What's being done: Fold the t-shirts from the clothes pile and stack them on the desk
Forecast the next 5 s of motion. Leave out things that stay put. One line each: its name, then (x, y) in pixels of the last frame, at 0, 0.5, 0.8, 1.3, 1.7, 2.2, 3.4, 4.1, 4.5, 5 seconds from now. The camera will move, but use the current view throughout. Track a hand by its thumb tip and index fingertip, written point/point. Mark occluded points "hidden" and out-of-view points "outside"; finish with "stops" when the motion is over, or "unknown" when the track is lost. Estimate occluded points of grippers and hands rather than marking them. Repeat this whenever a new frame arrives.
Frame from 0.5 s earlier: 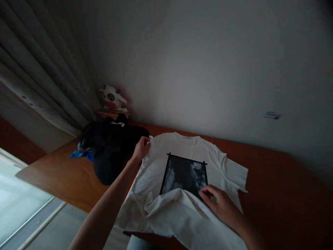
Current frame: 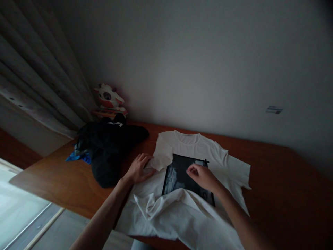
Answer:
white t-shirt with dark print: (187, 187) (186, 186) (187, 184) (187, 185) (187, 185) (187, 184) (186, 186) (185, 181) stops
left hand: (153, 170)/(154, 159) (150, 164)/(154, 162) (154, 169)/(157, 163) (155, 168)/(159, 164) (156, 166)/(158, 165) (156, 170)/(161, 169) (166, 147)/(166, 143) (172, 152)/(170, 144) (176, 156)/(175, 147) (177, 154)/(173, 145)
right hand: (187, 171)/(187, 171) (175, 154)/(175, 149) (173, 155)/(176, 149) (177, 154)/(173, 151) (176, 153)/(174, 151) (179, 153)/(180, 152) (178, 157)/(176, 154) (182, 152)/(181, 150) (210, 152)/(209, 150) (241, 164)/(247, 166)

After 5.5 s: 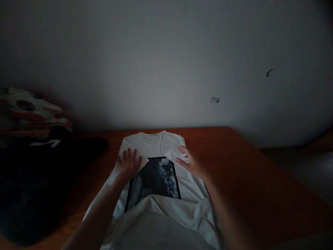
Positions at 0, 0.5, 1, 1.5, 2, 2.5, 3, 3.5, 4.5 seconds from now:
white t-shirt with dark print: (155, 186) (155, 186) (156, 185) (155, 185) (156, 184) (156, 186) (153, 191) (152, 192) (153, 201)
left hand: (140, 158)/(135, 151) (160, 152)/(158, 151) (169, 154)/(168, 151) (161, 153)/(161, 149) (178, 141)/(177, 139) (178, 148)/(181, 143) (148, 185)/(152, 176) outside/(104, 221) (85, 196)/(85, 192)
right hand: (180, 157)/(180, 148) (191, 175)/(188, 165) (192, 172)/(188, 167) (189, 176)/(184, 172) (188, 177)/(182, 175) (187, 175)/(185, 174) (184, 179)/(182, 174) (204, 208)/(201, 201) (211, 187)/(205, 188)

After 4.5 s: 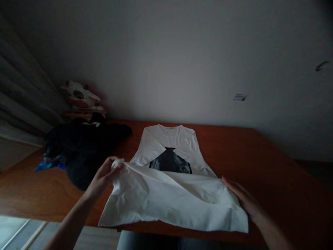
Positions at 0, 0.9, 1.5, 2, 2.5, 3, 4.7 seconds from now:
white t-shirt with dark print: (171, 179) (171, 181) (170, 171) (170, 170) (170, 175) (170, 181) (169, 170)
left hand: (122, 164)/(120, 162) (124, 178)/(124, 177) (119, 133)/(115, 126) (118, 157)/(119, 153) (118, 188)/(125, 180) (117, 162)/(122, 157) (134, 128)/(132, 129)
right hand: (226, 179)/(219, 180) (214, 202)/(215, 202) (226, 149)/(225, 157) (224, 169)/(224, 171) (217, 198)/(219, 195) (228, 171)/(223, 167) (204, 130)/(205, 134)

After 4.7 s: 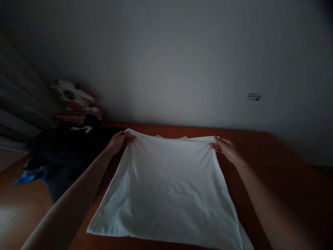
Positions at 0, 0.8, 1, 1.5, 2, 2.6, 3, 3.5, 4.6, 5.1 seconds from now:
white t-shirt with dark print: (171, 184) (173, 174) (169, 175) (171, 178) (173, 194) (172, 199) (171, 197) (169, 192) stops
left hand: (130, 132)/(128, 134) (143, 174)/(147, 164) (121, 212)/(128, 200) (99, 214)/(113, 208) (125, 218)/(136, 199) (129, 226)/(131, 199) (155, 152)/(157, 148) (151, 153)/(156, 146) (160, 148)/(162, 145) (156, 149)/(157, 147)
right hand: (212, 136)/(214, 140) (207, 180)/(205, 169) (226, 208)/(229, 204) (249, 224)/(252, 231) (216, 226)/(213, 207) (212, 225)/(211, 207) (198, 150)/(196, 149) (198, 153)/(195, 144) (196, 155)/(198, 152) (202, 153)/(203, 154)

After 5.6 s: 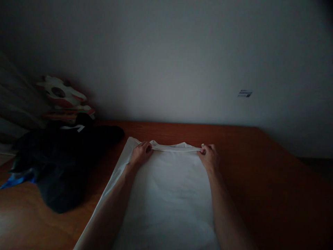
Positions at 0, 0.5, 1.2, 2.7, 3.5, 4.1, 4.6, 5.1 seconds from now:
white t-shirt with dark print: (166, 190) (165, 189) (167, 192) (170, 183) (222, 173) (243, 176) (257, 174) (267, 173)
left hand: (151, 150)/(151, 149) (149, 146)/(150, 143) (145, 165)/(145, 155) (118, 161)/(119, 160) (153, 159)/(153, 159) (152, 163)/(152, 163) stops
right hand: (200, 150)/(201, 153) (200, 147)/(201, 144) (195, 155)/(197, 150) (158, 180)/(157, 161) (198, 151)/(204, 145) (210, 155)/(218, 149) (222, 155)/(231, 149) (233, 156)/(238, 149)

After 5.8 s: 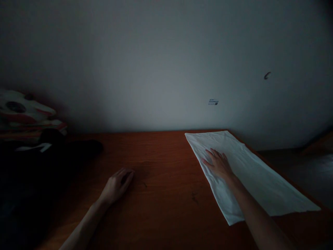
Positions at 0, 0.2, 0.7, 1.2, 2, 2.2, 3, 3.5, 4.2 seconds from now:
white t-shirt with dark print: (237, 171) (202, 157) stops
black t-shirt: (23, 154) (23, 154) (23, 154) (23, 154) (13, 163) (0, 157) (146, 177) (135, 182) (136, 187)
left hand: (133, 176)/(134, 174) (131, 174)/(133, 173) (133, 177)/(136, 176) (124, 179)/(127, 171) outside outside (134, 183)/(132, 166) (124, 171)/(127, 175) (118, 176)/(120, 172)
right hand: (204, 158)/(206, 151) (180, 160)/(180, 160) (165, 170)/(168, 173) (168, 171)/(168, 168) (166, 173)/(168, 168) (166, 172)/(167, 167) (170, 175)/(170, 166) (148, 201)/(147, 185) (149, 192)/(150, 188)

